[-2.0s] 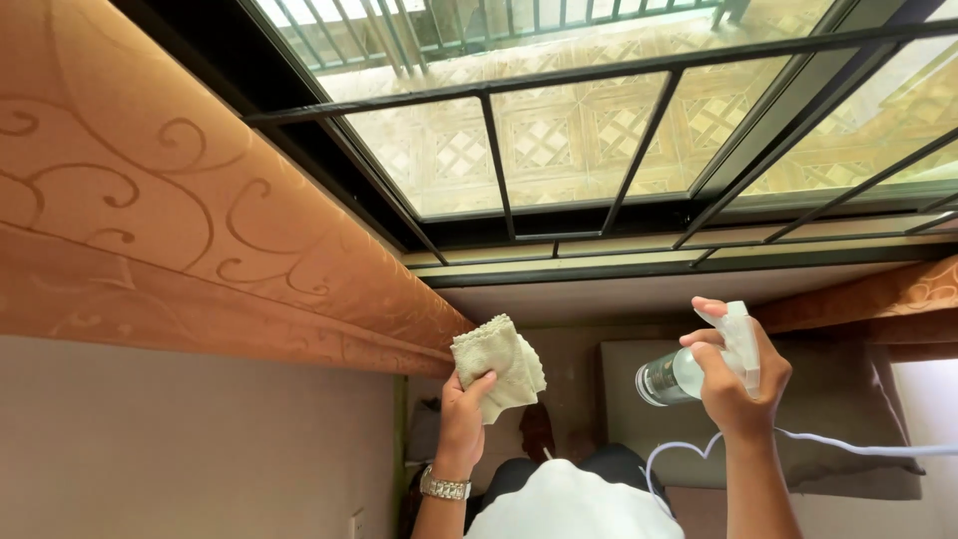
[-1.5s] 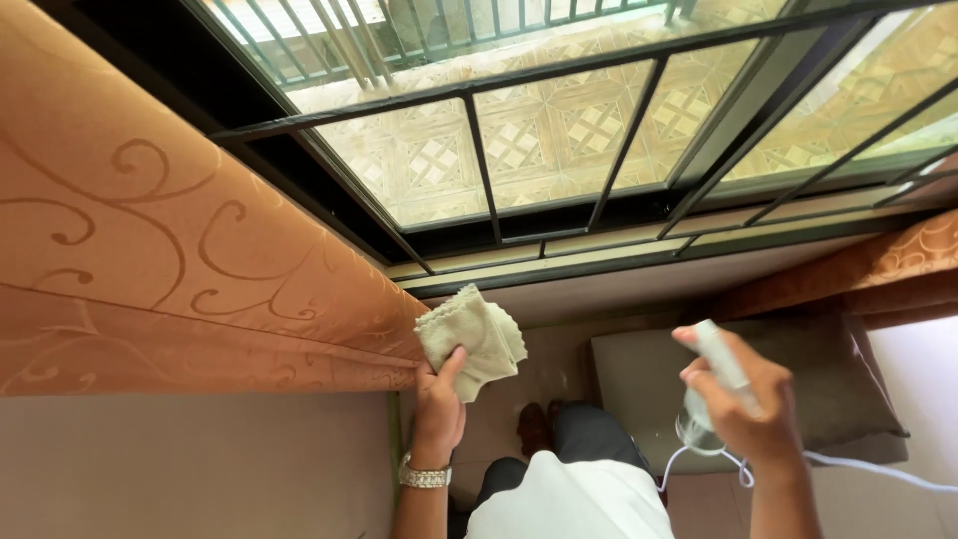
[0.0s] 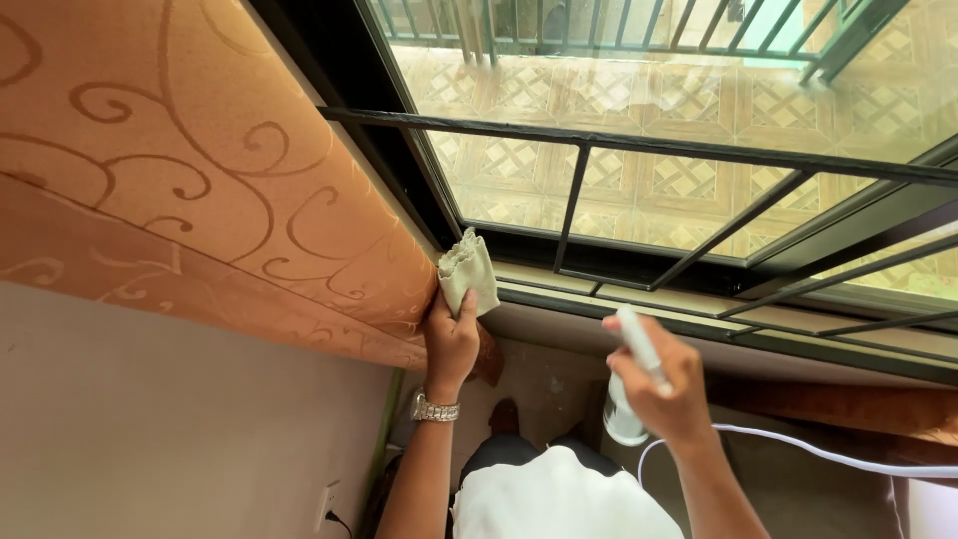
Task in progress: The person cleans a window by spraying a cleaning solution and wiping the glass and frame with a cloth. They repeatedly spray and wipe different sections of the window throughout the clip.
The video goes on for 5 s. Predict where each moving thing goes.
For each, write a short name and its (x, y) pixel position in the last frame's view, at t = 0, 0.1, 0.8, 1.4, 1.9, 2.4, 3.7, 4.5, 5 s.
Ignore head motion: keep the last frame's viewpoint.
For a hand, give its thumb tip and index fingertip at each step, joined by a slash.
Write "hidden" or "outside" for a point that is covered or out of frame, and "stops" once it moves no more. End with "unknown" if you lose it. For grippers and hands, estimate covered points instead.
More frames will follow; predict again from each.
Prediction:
pale beige cleaning cloth: (467, 273) (463, 275) (487, 153) (526, 133) (515, 207) (479, 56) (480, 149) (569, 115) (565, 235)
clear spray bottle with white trigger: (632, 377) (631, 338) (633, 345) (664, 369) (703, 387) (691, 384) (758, 424) (766, 426) (773, 445)
left hand: (470, 293)/(465, 269) (463, 286)/(459, 271) (498, 185)/(489, 166) (555, 167)/(571, 139) (549, 243)/(552, 211) (512, 85)/(468, 48) (507, 171)/(470, 145) (563, 137)/(616, 125) (544, 241)/(591, 238)
right hand: (621, 360)/(608, 327) (614, 322)/(605, 299) (618, 329)/(603, 297) (655, 353)/(635, 329) (701, 369)/(684, 338) (687, 371)/(670, 343) (756, 409)/(747, 371) (769, 412)/(760, 373) (778, 432)/(769, 390)

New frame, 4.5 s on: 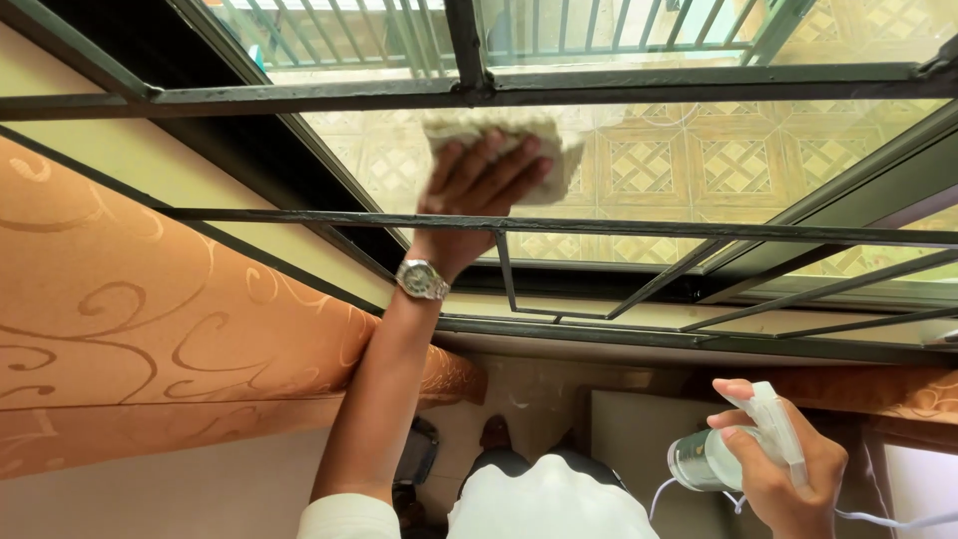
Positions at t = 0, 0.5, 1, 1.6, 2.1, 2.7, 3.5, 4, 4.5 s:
pale beige cleaning cloth: (501, 153) (523, 258) (516, 171) (484, 150) (463, 236) (468, 253) outside (509, 156) (480, 285)
clear spray bottle with white trigger: (733, 446) (743, 464) (707, 442) (706, 433) (702, 435) (695, 443) (712, 419) (703, 422) (687, 411)
left hand: (500, 173)/(549, 159) (503, 266)/(548, 260) (521, 191)/(533, 156) (505, 161)/(387, 134) (461, 234)/(417, 225) (469, 267)/(476, 269) (518, 18)/outside (536, 190)/(493, 125) (468, 294)/(459, 273)
right hand: (735, 430)/(722, 391) (746, 449)/(733, 407) (703, 425)/(688, 387) (707, 418)/(691, 373) (700, 418)/(685, 377) (694, 426)/(676, 386) (715, 401)/(698, 360) (702, 404)/(686, 365) (687, 395)/(675, 387)

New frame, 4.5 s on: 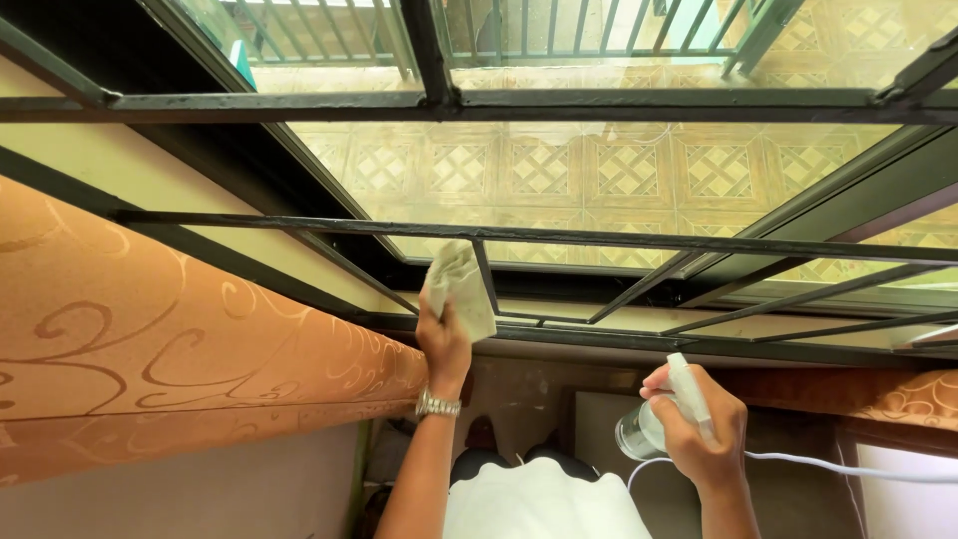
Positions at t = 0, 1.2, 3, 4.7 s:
pale beige cleaning cloth: (460, 287) (422, 294) (594, 183) (571, 221)
clear spray bottle with white trigger: (660, 415) (642, 363) (660, 401) (660, 407)
left hand: (447, 296)/(439, 275) (426, 306)/(412, 299) (571, 178)/(602, 169) (552, 230)/(567, 212)
right hand: (661, 398)/(649, 391) (631, 340)/(618, 314) (662, 380)/(644, 352) (662, 383)/(645, 356)

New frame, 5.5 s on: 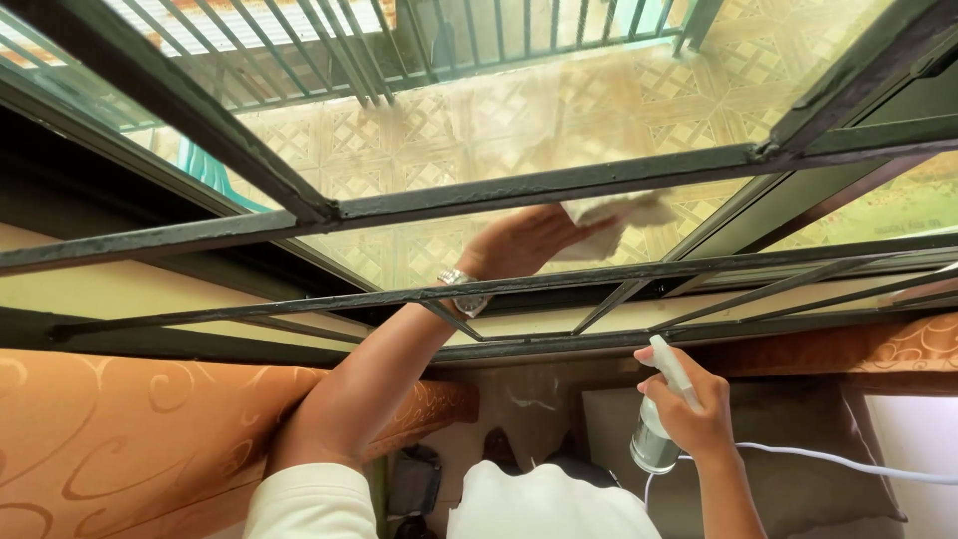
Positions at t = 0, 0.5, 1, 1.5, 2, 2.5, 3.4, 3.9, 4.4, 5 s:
pale beige cleaning cloth: (611, 222) (543, 279) (572, 215) (616, 74) (601, 116) (624, 175) (636, 204) (550, 279) (468, 260) (585, 331)
clear spray bottle with white trigger: (660, 410) (669, 422) (664, 412) (657, 402) (663, 409) (656, 412) (666, 419) (673, 435) (668, 417) (691, 432)
left hand: (557, 225)/(612, 222) (526, 290)/(561, 278) (560, 230)/(607, 240) (564, 53)/(570, 7) (563, 135)/(634, 109) (576, 210)/(622, 196) (587, 232)/(632, 226) (522, 296)/(550, 283) (467, 286)/(488, 268) (569, 336)/(570, 324)
right hand: (657, 385)/(637, 359) (670, 398)/(651, 371) (662, 391)/(643, 365) (658, 379)/(638, 352) (662, 388)/(642, 361) (650, 393)/(631, 359) (664, 397)/(645, 370) (670, 408)/(651, 382) (667, 394)/(649, 364) (693, 407)/(672, 378)

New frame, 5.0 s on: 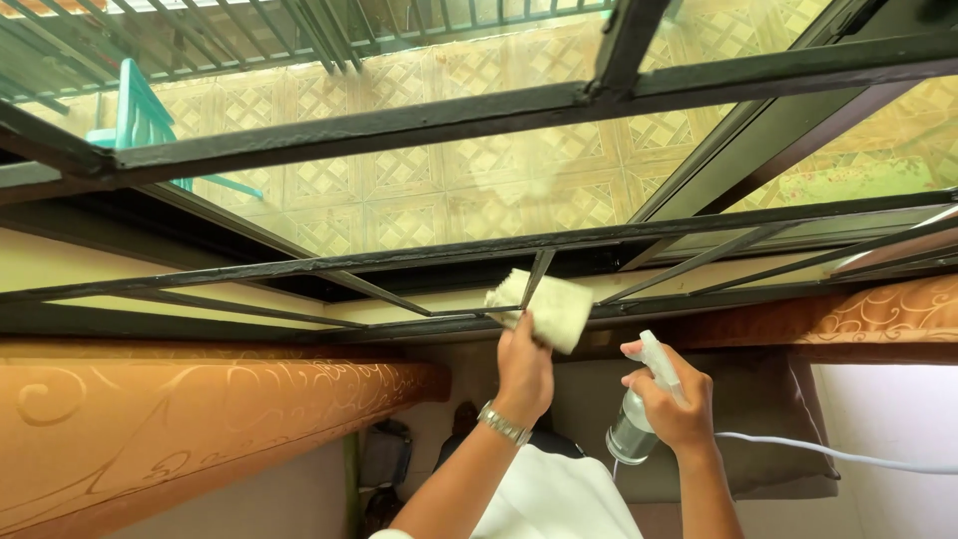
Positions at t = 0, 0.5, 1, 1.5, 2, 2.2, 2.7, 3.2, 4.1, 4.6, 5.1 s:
pale beige cleaning cloth: (542, 307) (513, 242) (608, 46) (591, 153) (565, 233) (576, 240) (658, 99) (696, 103) (582, 233) (613, 226) (687, 85)
clear spray bottle with white trigger: (639, 404) (662, 408) (660, 404) (657, 400) (668, 410) (674, 415) (671, 411) (671, 406) (718, 435) (736, 436) (734, 425)
left hand: (525, 312)/(528, 300) (529, 258)/(540, 266) (624, 120)/(664, 82) (608, 180)/(634, 168) (568, 255)/(583, 255) (556, 262)/(579, 256) (690, 119)/(697, 105) (696, 123)/(732, 112) (596, 248)/(606, 242) (594, 234)/(619, 227) (719, 100)/(716, 87)
right hand: (642, 380)/(624, 352) (664, 386)/(646, 357) (662, 384)/(643, 354) (659, 381)/(641, 352) (670, 390)/(651, 362) (676, 391)/(656, 363) (675, 391)/(656, 361) (680, 384)/(663, 354) (728, 410)/(715, 379) (747, 413)/(733, 382) (748, 403)/(733, 370)

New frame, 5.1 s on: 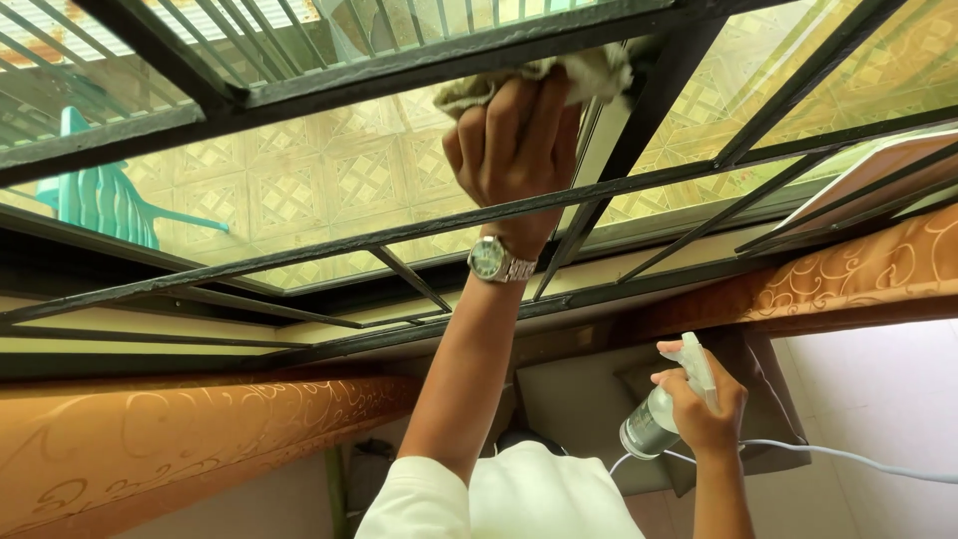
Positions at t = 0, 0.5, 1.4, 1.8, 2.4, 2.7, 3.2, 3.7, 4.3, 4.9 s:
pale beige cleaning cloth: (539, 82) (534, 173) (434, 405) (397, 434) (364, 416) (232, 319) (296, 264) (387, 299) (391, 305) (370, 345)
clear spray bottle with white trigger: (665, 403) (660, 401) (604, 409) (545, 429) (489, 432) (506, 425) (528, 415) (531, 406) (536, 406) (555, 397)
left hand: (569, 94)/(565, 82) (551, 192)/(559, 194) (396, 399)/(419, 375) (356, 428)/(382, 400) (345, 418)/(357, 401) (239, 358)/(257, 309) (280, 268)/(288, 243) (381, 312)/(367, 292) (401, 298)/(407, 296) (392, 346)/(364, 334)
right hand: (675, 380)/(661, 350) (669, 377)/(656, 348) (593, 396)/(574, 367) (532, 417)/(510, 401) (487, 419)/(464, 407) (505, 414)/(477, 389) (525, 402)/(501, 375) (528, 393)/(506, 365) (532, 392)/(509, 365) (550, 385)/(529, 359)

